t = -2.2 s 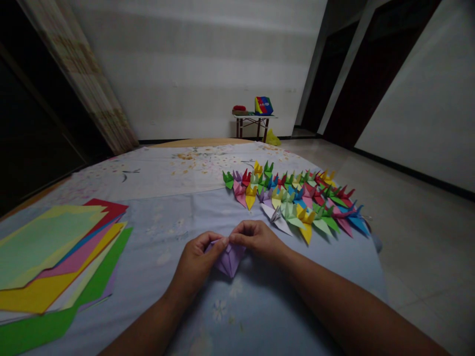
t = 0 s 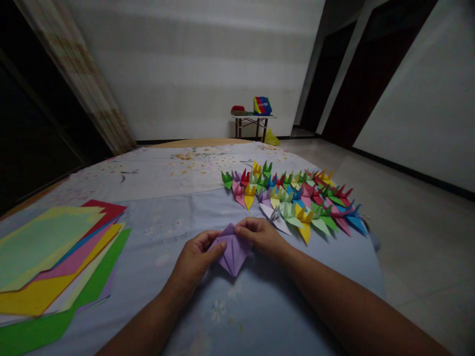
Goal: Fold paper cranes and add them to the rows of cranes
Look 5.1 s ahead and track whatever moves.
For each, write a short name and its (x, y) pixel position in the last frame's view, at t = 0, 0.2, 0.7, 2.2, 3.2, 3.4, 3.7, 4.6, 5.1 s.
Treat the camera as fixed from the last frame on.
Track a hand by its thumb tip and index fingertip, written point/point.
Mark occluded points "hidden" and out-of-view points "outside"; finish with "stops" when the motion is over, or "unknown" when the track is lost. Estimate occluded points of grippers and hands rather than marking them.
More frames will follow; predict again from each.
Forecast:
purple folded origami paper: (232, 251) (233, 246) (223, 231) (230, 259) (225, 263) (225, 264) (227, 264) (228, 259) (228, 258)
left hand: (230, 243)/(229, 236) (222, 238)/(216, 227) (231, 241)/(225, 225) (224, 254)/(227, 252) (225, 279)/(231, 256) (226, 278)/(232, 255) (227, 280)/(234, 266) (231, 275)/(234, 274) (233, 277)/(233, 274)
right hand: (234, 229)/(237, 235) (236, 224)/(238, 231) (231, 239)/(224, 235) (247, 257)/(233, 252) (231, 255)/(235, 250) stops

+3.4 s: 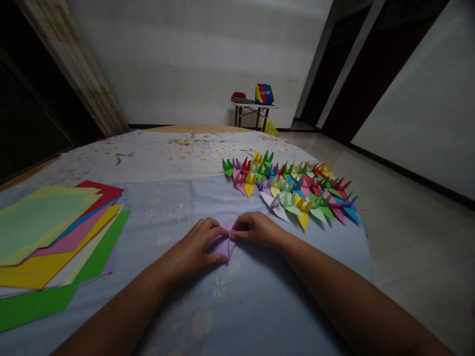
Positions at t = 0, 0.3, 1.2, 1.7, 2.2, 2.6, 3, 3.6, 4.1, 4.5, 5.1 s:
purple folded origami paper: (226, 246) (227, 247) (228, 242) (228, 241) (228, 241) (228, 240) (228, 239) (228, 237) (230, 236) (230, 236) (226, 240)
left hand: (226, 259)/(232, 239) (227, 260)/(235, 249) (231, 256)/(234, 256) (233, 258)/(233, 256) (233, 260)/(233, 255) (233, 262)/(235, 251) (233, 262)/(236, 251) (234, 261)/(237, 253) (234, 261)/(236, 252) (232, 262)/(235, 257) (225, 279)/(223, 284)
right hand: (231, 239)/(234, 235) (232, 239)/(234, 234) (232, 238)/(234, 234) (233, 238)/(234, 235) (233, 238)/(234, 234) (233, 238)/(234, 234) (233, 236)/(234, 233) (232, 240)/(235, 232) (239, 227)/(241, 226) (236, 236)/(240, 229) (235, 235)/(240, 229)

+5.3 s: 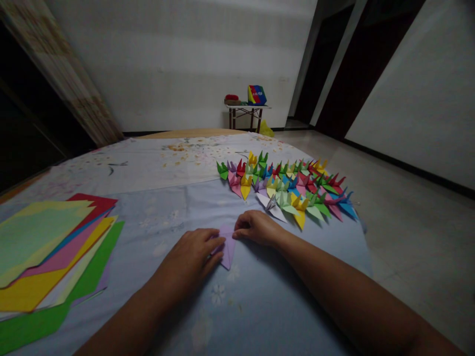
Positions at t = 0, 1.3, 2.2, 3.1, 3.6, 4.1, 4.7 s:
left hand: (222, 254)/(228, 245) (207, 262)/(226, 246) (217, 251)/(223, 246) (217, 235)/(222, 237) (222, 233)/(226, 235) stops
right hand: (234, 236)/(237, 233) (228, 240)/(227, 236) (230, 254)/(229, 250) (236, 242)/(227, 237) (239, 246)/(229, 235) (239, 249)/(229, 233) (241, 238)/(231, 229)

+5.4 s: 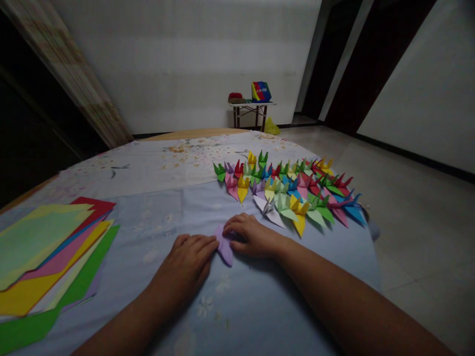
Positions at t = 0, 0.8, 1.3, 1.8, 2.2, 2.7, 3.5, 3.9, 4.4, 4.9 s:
left hand: (208, 259)/(222, 245) (212, 264)/(221, 243) (214, 262)/(223, 241) (215, 263)/(226, 240) (208, 271)/(225, 248) (209, 271)/(225, 248) (200, 279)/(229, 261) (201, 280)/(230, 263) (201, 281)/(228, 255) (203, 281)/(226, 252)

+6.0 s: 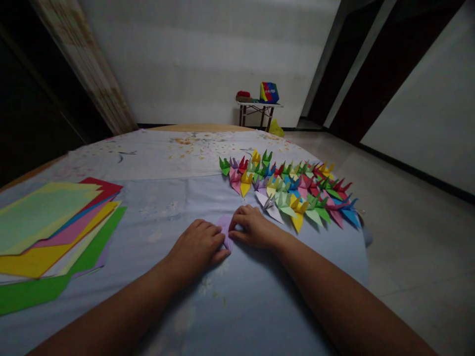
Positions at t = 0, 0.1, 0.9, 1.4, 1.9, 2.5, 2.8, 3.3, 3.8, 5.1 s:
left hand: (227, 252)/(224, 244) (228, 254)/(225, 243) (228, 245)/(225, 242) (230, 251)/(226, 241) (225, 242)/(227, 240) (221, 247)/(227, 237) (216, 262)/(230, 246) (217, 260)/(229, 246) (222, 261)/(231, 248) (216, 252)/(225, 239)

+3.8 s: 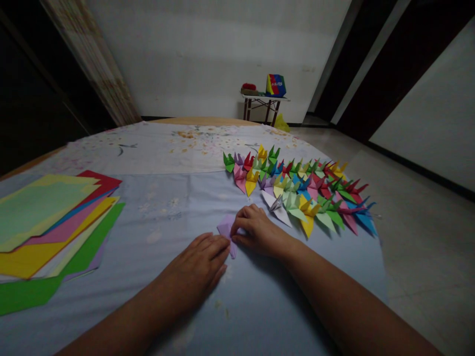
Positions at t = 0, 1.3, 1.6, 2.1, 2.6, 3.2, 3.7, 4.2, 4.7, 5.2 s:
left hand: (225, 267)/(235, 253) (219, 257)/(229, 243) (218, 251)/(229, 237) (220, 262)/(228, 241) (218, 263)/(230, 246) (214, 277)/(237, 254) (214, 260)/(230, 236) (221, 250)/(230, 235) (220, 239)/(222, 220) (229, 230)/(226, 225)
right hand: (234, 240)/(232, 236) (233, 240)/(225, 233) (233, 239)/(227, 233) (234, 239)/(231, 234) (234, 239)/(231, 234) (234, 239)/(231, 234) (235, 239)/(233, 232) (235, 230)/(235, 220) (233, 233)/(232, 222) (229, 228)/(231, 217)

